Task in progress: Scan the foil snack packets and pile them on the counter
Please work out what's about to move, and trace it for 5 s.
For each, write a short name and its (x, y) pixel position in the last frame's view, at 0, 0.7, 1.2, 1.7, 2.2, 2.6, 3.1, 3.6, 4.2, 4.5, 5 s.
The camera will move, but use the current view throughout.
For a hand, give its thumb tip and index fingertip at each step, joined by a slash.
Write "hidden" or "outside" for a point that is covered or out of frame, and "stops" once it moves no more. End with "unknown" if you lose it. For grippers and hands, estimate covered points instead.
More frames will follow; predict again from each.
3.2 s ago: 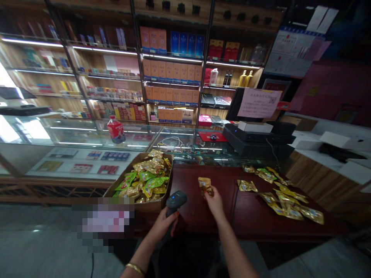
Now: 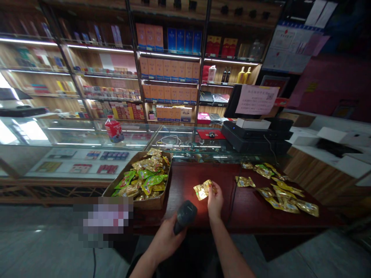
black handheld barcode scanner: (185, 215) (187, 219) (188, 219) (181, 214) (174, 210) (172, 214) (189, 222) (189, 216) (190, 216) (194, 223) (182, 229)
gold foil snack packet: (203, 190) (201, 192) (195, 198) (198, 205) (194, 209) (204, 194) (204, 190) (203, 191) (204, 189) (208, 188) (207, 189)
right hand: (211, 186)/(212, 182) (206, 187)/(204, 185) (197, 191)/(199, 182) (201, 196)/(202, 188) (194, 214)/(194, 201) (201, 208)/(202, 190) (204, 202)/(202, 187) (203, 203)/(202, 186) (203, 201)/(203, 185) (207, 199)/(205, 184) (206, 199)/(205, 184)

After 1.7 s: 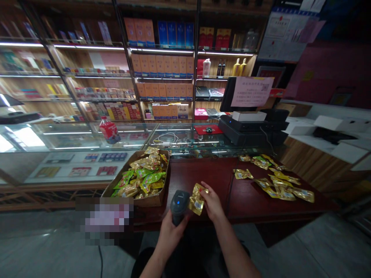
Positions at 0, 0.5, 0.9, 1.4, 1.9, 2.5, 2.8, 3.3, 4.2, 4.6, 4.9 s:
black handheld barcode scanner: (180, 209) (172, 205) (170, 210) (188, 216) (187, 210) (188, 210) (193, 217) (181, 223) (173, 227) (174, 224) (174, 219)
gold foil snack packet: (197, 199) (192, 203) (202, 189) (202, 185) (202, 185) (202, 184) (206, 183) (205, 183) stops
right hand: (199, 190)/(200, 183) (192, 208)/(192, 196) (199, 202)/(199, 185) (203, 197)/(201, 182) (202, 197)/(200, 181) (202, 195)/(201, 180) (206, 193)/(204, 179) (204, 193)/(203, 179) stops

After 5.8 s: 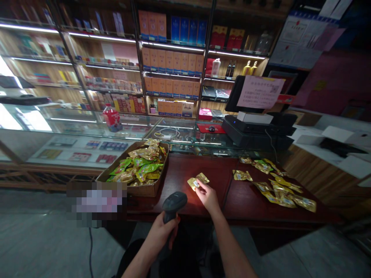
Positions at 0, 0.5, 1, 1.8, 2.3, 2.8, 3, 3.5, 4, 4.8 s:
black handheld barcode scanner: (173, 205) (179, 201) (182, 201) (181, 197) (178, 201) (178, 200) (167, 205) (160, 207) (172, 206) (172, 209)
gold foil snack packet: (198, 181) (200, 179) (199, 182) (196, 183) (197, 181) (196, 183) (188, 179) (151, 156) hidden hidden
gold foil snack packet: (242, 175) (242, 175) (242, 175) (242, 175) (242, 175) (242, 175) (242, 175) (242, 175) (241, 175) (204, 182)
left hand: (181, 218)/(177, 220) (187, 215)/(180, 215) (188, 215)/(181, 214) (188, 209)/(181, 211) (185, 215)/(178, 217) (185, 212)/(178, 213) (176, 216)/(171, 215) (168, 217)/(164, 221) (178, 219)/(174, 224) (179, 223)/(174, 225)
right hand: (197, 189)/(195, 180) (198, 186)/(198, 183) (195, 187)/(196, 180) (195, 187)/(194, 183) (196, 190)/(194, 180) (195, 192)/(193, 181) (188, 185)/(186, 175) (158, 164)/(158, 153) (229, 173)/(235, 169) (207, 181)/(205, 177)

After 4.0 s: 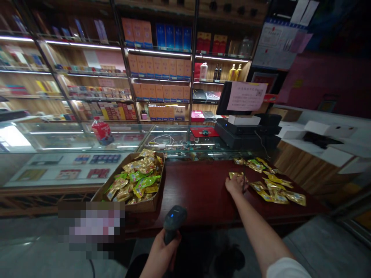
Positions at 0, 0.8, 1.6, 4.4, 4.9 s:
black handheld barcode scanner: (174, 221) (175, 224) (181, 223) (168, 199) (168, 199)
gold foil snack packet: (238, 178) (203, 189) (201, 191) hidden hidden
left hand: (181, 234)/(178, 239) (183, 239)/(178, 241) (189, 237)/(183, 241) (173, 210)/(170, 207) unknown
right hand: (226, 177)/(232, 172) (206, 188)/(203, 184) (204, 189)/(201, 186) (238, 167)/(244, 165) (268, 169)/(278, 166)

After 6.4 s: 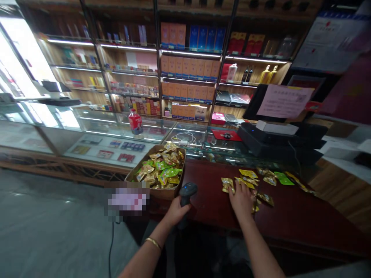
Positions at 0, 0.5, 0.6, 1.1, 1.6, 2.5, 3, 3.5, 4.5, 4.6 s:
gold foil snack packet: (228, 185) (208, 185) (209, 184) (216, 184) (214, 184) hidden hidden hidden hidden hidden
yellow foil snack packet: (243, 204) (244, 204) (244, 204) (244, 204) (244, 204) (244, 204) (244, 204) (219, 195) (216, 180) (206, 168)
left hand: (191, 206)/(190, 202) (191, 206)/(191, 201) (191, 205)/(190, 200) (191, 199)/(190, 200) (190, 200)/(188, 202) (189, 198)/(188, 201) (189, 197)/(186, 204) (192, 202)/(190, 203) stops
right hand: (231, 188)/(236, 182) (213, 189)/(210, 182) (213, 189)/(213, 180) (216, 184)/(218, 181) (215, 183)/(217, 181) unknown

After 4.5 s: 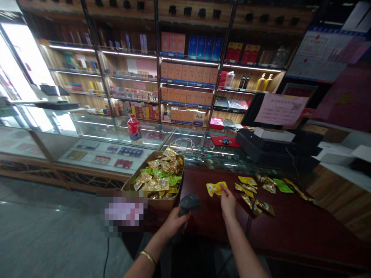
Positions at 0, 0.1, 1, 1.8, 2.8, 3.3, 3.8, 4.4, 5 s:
yellow foil snack packet: (216, 188) (206, 176) hidden hidden hidden hidden hidden hidden hidden
gold foil snack packet: (251, 205) (251, 205) (246, 203) (207, 208) (218, 210) (205, 182) (169, 163) hidden hidden
gold foil snack packet: (265, 208) (265, 208) (265, 208) (265, 208) (265, 208) (265, 208) (265, 208) (230, 202) (216, 202)
left hand: (192, 215)/(189, 218) (191, 214)/(189, 218) (191, 215)/(188, 221) (190, 215)/(190, 215) (193, 225)/(192, 225) (191, 213)/(190, 216) (189, 213)/(188, 216) (189, 210)/(189, 214) (192, 216)/(189, 219)
right hand: (221, 185)/(220, 185) (210, 173)/(210, 172) (247, 205)/(252, 203) (208, 207)/(210, 203) (222, 203)/(222, 200) (213, 177)/(214, 176) (168, 159)/(169, 158) (231, 208)/(230, 198) (215, 205)/(223, 193)

